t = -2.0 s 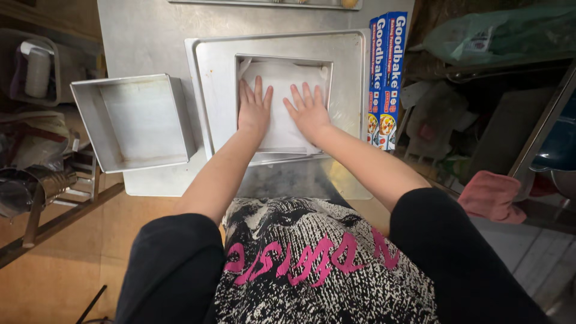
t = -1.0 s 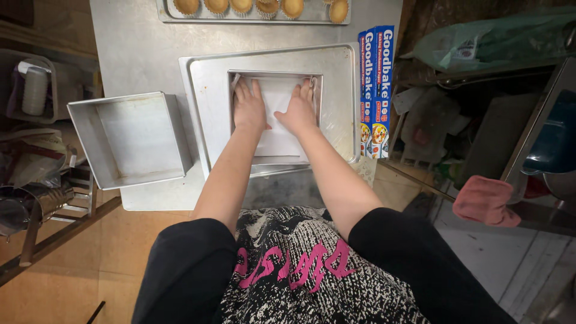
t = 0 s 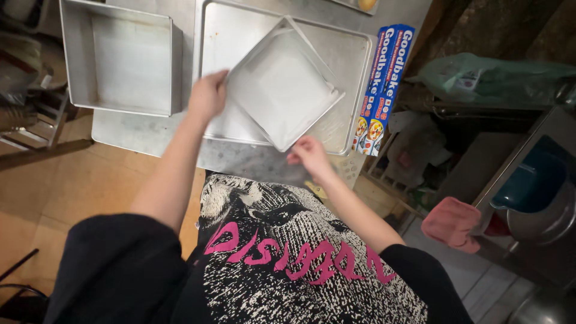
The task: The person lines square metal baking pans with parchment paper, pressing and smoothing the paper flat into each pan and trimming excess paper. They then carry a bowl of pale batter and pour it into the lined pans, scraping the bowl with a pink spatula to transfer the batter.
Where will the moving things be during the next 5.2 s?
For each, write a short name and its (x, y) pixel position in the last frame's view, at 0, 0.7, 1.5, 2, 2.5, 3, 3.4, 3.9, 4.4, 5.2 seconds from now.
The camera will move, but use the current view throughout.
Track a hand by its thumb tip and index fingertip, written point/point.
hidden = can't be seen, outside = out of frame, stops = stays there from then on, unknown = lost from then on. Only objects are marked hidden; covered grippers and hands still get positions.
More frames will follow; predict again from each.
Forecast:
square metal baking pan: (284, 84) (308, 117) (302, 136) (292, 130) (283, 124) stops
white parchment paper sheet: (284, 86) (308, 116) (302, 138) (292, 130) (283, 125) (281, 127) (280, 126) (280, 127) (277, 129) (281, 127)
left hand: (224, 78)/(231, 64) (309, 120)/(284, 93) (297, 122)/(277, 95) (283, 120)/(278, 90) (274, 111)/(257, 82) (273, 114)/(257, 84) (272, 112)/(256, 84) (271, 116)/(254, 86) (273, 113)/(256, 84) (275, 118)/(258, 87)
right hand: (291, 143)/(292, 143) (321, 109)/(328, 90) (297, 121)/(298, 97) (282, 119)/(280, 92) (277, 118)/(303, 88) (277, 138)/(303, 113) (278, 107)/(312, 93) (280, 108)/(318, 93) (271, 114)/(289, 93) (279, 107)/(303, 92)

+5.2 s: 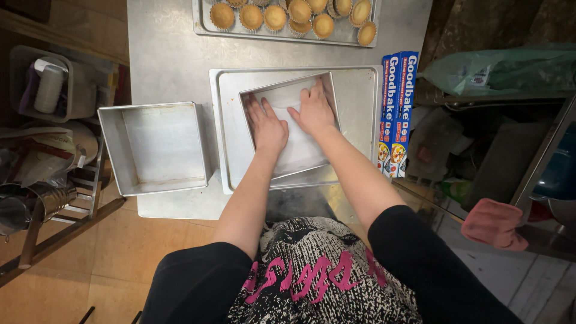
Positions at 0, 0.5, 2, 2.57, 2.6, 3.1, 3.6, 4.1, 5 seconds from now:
square metal baking pan: (291, 125) (285, 121) (299, 138) (299, 133) (299, 133) (292, 132) (289, 134) (287, 132) (284, 127)
white parchment paper sheet: (292, 126) (287, 124) (298, 140) (299, 135) (300, 135) (293, 133) (287, 134) (285, 132) (284, 126)
large flat metal baking tray: (297, 128) (297, 128) (297, 128) (297, 128) (297, 128) (295, 115) (290, 114) stops
left hand: (284, 119)/(261, 94) (284, 111)/(264, 84) (279, 125)/(274, 103) (280, 115)/(273, 90) (280, 112)/(273, 89) (276, 108)/(272, 86) (274, 109)/(269, 90) (275, 111)/(273, 85) (274, 106)/(268, 81)
right hand: (285, 107)/(305, 87) (279, 117)/(292, 82) (278, 117)/(275, 97) (280, 120)/(274, 93) (278, 121)/(274, 92) (269, 121)/(272, 93) (291, 129)/(299, 99) (280, 135)/(297, 105) (291, 114)/(301, 91)

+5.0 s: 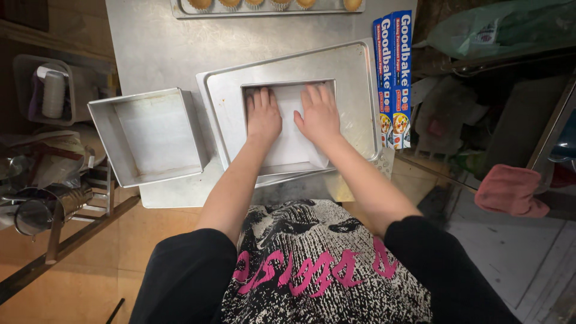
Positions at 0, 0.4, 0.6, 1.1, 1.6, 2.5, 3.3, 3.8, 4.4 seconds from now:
square metal baking pan: (289, 127) (291, 126) (291, 126) (292, 124) (294, 120) (303, 126) (301, 127) (302, 123) (299, 122)
white parchment paper sheet: (289, 126) (291, 125) (291, 126) (292, 123) (294, 121) (302, 126) (301, 125) stops
left hand: (276, 107)/(269, 82) (276, 108)/(269, 82) (277, 107)/(269, 81) (279, 106)/(270, 79) (291, 106)/(275, 82) (255, 150)/(249, 133) (298, 140)/(304, 130) (298, 103)/(305, 75) (297, 105)/(314, 80)
right hand: (294, 114)/(303, 90) (305, 108)/(312, 86) (300, 115)/(312, 87) (290, 111)/(307, 84) (290, 105)/(303, 90) (329, 148)/(335, 134) (305, 131)/(330, 96) (302, 133)/(322, 96) (297, 137)/(314, 92)

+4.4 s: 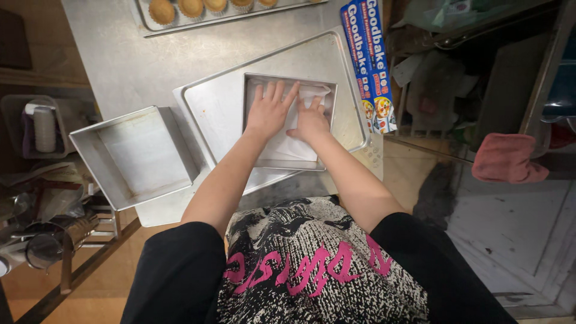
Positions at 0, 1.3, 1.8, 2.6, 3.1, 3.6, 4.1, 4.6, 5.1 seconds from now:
left hand: (284, 106)/(296, 78) (282, 106)/(287, 83) (283, 124)/(277, 91) (284, 114)/(264, 84) (278, 111)/(262, 82) (287, 111)/(262, 79) (282, 106)/(257, 75) (274, 154)/(275, 135) (277, 136)/(271, 136)
right hand: (289, 137)/(299, 90) (285, 138)/(295, 95) (282, 132)/(298, 101) (278, 119)/(306, 93) (273, 121)/(273, 89) (277, 121)/(310, 85) (282, 100)/(301, 91) (292, 132)/(298, 107) (317, 161)/(317, 126)

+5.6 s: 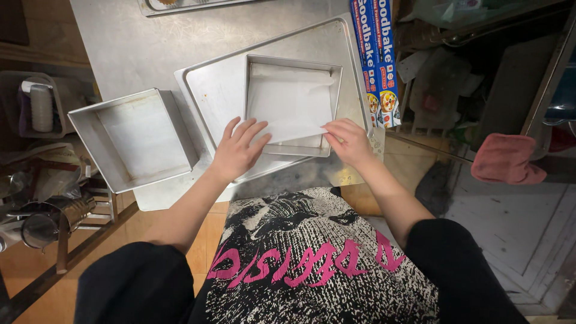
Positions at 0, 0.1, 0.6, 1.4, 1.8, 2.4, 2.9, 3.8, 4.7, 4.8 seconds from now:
white parchment paper sheet: (289, 106) (289, 106) (299, 90) (294, 105) stops
left hand: (261, 147)/(270, 133) (264, 144)/(268, 137) (272, 71)/(271, 70) (280, 102)/(286, 80) (286, 94)/(285, 64) (275, 139)/(288, 88) (282, 126)/(276, 64) (270, 106)/(277, 61) (270, 104)/(276, 70) (276, 102)/(275, 69)
right hand: (326, 134)/(325, 129) (328, 135)/(329, 129) (333, 74)/(335, 65) (316, 108)/(317, 79) (306, 91)/(306, 67) (293, 125)/(301, 76) (307, 137)/(307, 80) (324, 138)/(310, 75) (315, 112)/(304, 79) (308, 112)/(299, 77)

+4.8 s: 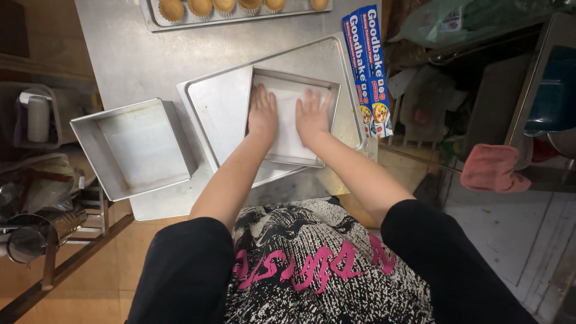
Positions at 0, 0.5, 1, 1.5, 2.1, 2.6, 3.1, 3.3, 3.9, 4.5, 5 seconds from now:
square metal baking pan: (292, 117) (291, 119) (290, 113) (280, 106) (284, 105) (306, 108) (311, 114) (307, 113) (296, 117) (291, 126) (290, 125)
white parchment paper sheet: (289, 118) (290, 120) (292, 114) (284, 109) (284, 108) (307, 106) (313, 113) (306, 113) (293, 124) (288, 130) (291, 128)
left hand: (271, 117)/(270, 85) (266, 142)/(271, 80) (284, 126)/(284, 89) (294, 121)/(281, 87) (193, 191)/(177, 183) (152, 178)/(140, 167) (137, 170)/(130, 156) (164, 164)/(160, 149) (254, 151)/(253, 129) (240, 127)/(252, 108) (281, 134)/(275, 114)
right hand: (302, 126)/(293, 93) (314, 148)/(306, 87) (293, 159)/(296, 128) (341, 172)/(343, 155) (325, 104)/(329, 83) (275, 132)/(266, 107) (286, 134)/(286, 129) (279, 143)/(274, 132) (278, 101)/(267, 87) (289, 92)/(280, 74) (289, 91)/(279, 80)

